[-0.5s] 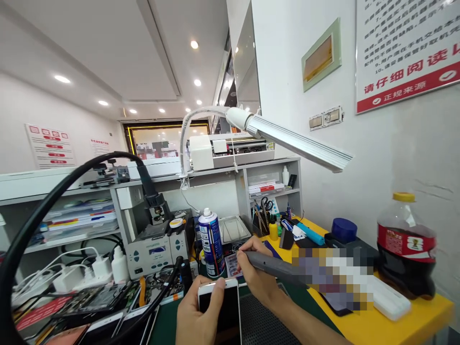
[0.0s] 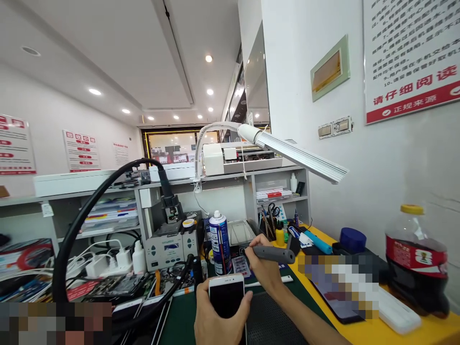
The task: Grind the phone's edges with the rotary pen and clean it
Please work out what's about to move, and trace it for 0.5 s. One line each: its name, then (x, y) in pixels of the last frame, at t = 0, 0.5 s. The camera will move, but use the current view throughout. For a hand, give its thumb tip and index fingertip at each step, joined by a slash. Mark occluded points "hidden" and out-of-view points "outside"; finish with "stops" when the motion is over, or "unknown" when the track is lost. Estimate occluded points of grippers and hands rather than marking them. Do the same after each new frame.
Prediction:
white smartphone: (227, 302) (230, 333)
gray rotary grinding pen: (272, 254) (266, 232)
left hand: (240, 285)/(217, 283) outside/(237, 310)
right hand: (247, 247)/(252, 249) (243, 247)/(252, 259)

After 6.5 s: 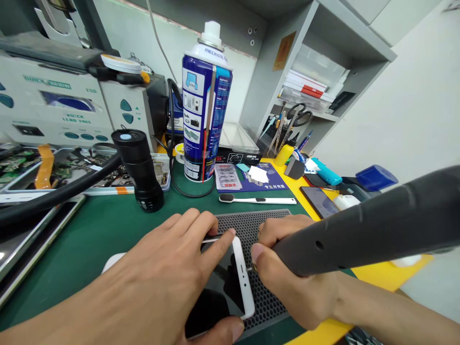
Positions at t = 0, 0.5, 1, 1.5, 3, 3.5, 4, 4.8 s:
white smartphone: hidden hidden (212, 291) (210, 287) (180, 320) (180, 320) (180, 320) (211, 288)
gray rotary grinding pen: (359, 233) (359, 227) (355, 223) (348, 224) (295, 208) (280, 219) (287, 214) (288, 242)
right hand: (253, 252)/(279, 277) (253, 246)/(283, 271) (256, 242)/(285, 264) (256, 245)/(288, 265) (258, 204)/(256, 205) (265, 200)/(261, 184) (268, 198)/(263, 181) (260, 211)/(257, 187)

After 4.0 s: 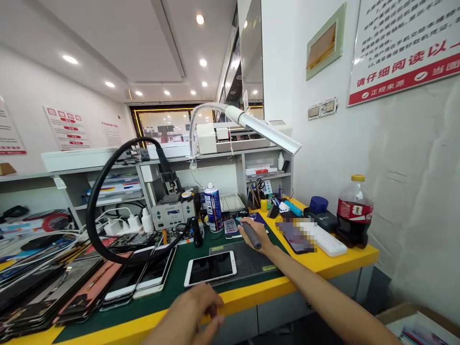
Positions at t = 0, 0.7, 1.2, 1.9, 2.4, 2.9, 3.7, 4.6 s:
white smartphone: (211, 267) (220, 262) (213, 261) (211, 260) stops
gray rotary grinding pen: (251, 235) (248, 245) (256, 230) (243, 228) stops
left hand: (223, 298)/(222, 301) (223, 270)/(231, 249) (219, 270)/(222, 245) (218, 276)/(224, 241) (221, 266)/(221, 245) (222, 265)/(219, 237) (219, 266)/(217, 237) (220, 266)/(215, 236)
right hand: (239, 229)/(238, 223) (236, 234)/(234, 225) (236, 224)/(234, 222) (230, 234)/(231, 238) (228, 233)/(233, 240) (229, 232)/(233, 243) (228, 233)/(232, 243) (231, 226)/(238, 240)

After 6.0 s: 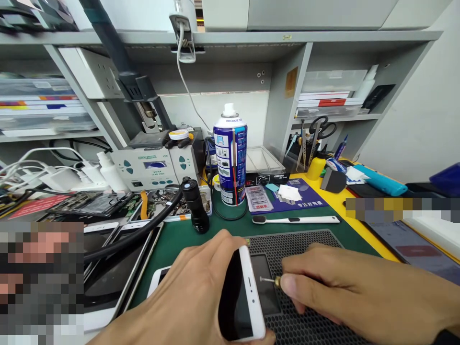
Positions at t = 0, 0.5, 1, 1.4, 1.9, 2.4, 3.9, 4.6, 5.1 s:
white smartphone: (231, 299) (236, 309) stops
gray rotary grinding pen: (277, 282) (292, 290) (297, 289) (300, 290) (303, 292) (304, 291) (305, 292) stops
left hand: (257, 329)/(254, 261) (259, 337)/(258, 260) (262, 332)/(259, 267) (267, 341)/(261, 270) (265, 337)/(267, 265) (267, 339)/(267, 260) (272, 334)/(267, 257) (276, 341)/(269, 266) (272, 342)/(269, 260)
right hand: (279, 276)/(306, 314) (281, 287)/(302, 316) (280, 285)/(306, 319) (280, 289)/(304, 320) (282, 293)/(305, 321) (280, 290)/(303, 322) (281, 292)/(305, 319) (283, 294)/(306, 326) (283, 295)/(306, 324)

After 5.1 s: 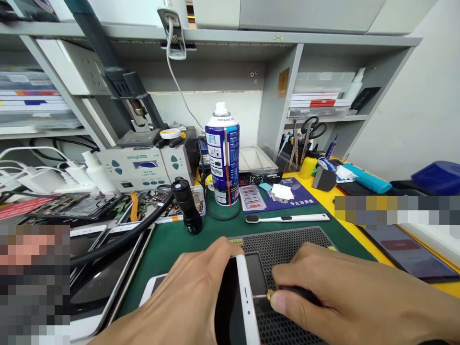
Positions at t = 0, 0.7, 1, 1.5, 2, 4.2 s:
left hand: (262, 340)/(260, 259) (267, 337)/(257, 268) (268, 330)/(256, 262) (262, 336)/(253, 262) (264, 337)/(259, 262) (258, 343)/(254, 262)

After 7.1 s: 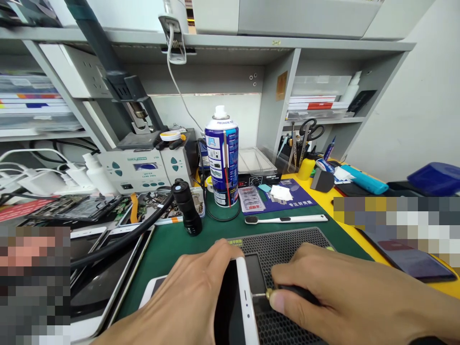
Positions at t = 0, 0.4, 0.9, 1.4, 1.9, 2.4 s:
left hand: (265, 343)/(258, 263) (267, 342)/(257, 267) outside/(257, 271) (254, 332)/(254, 260) (257, 338)/(255, 264) outside/(244, 257)

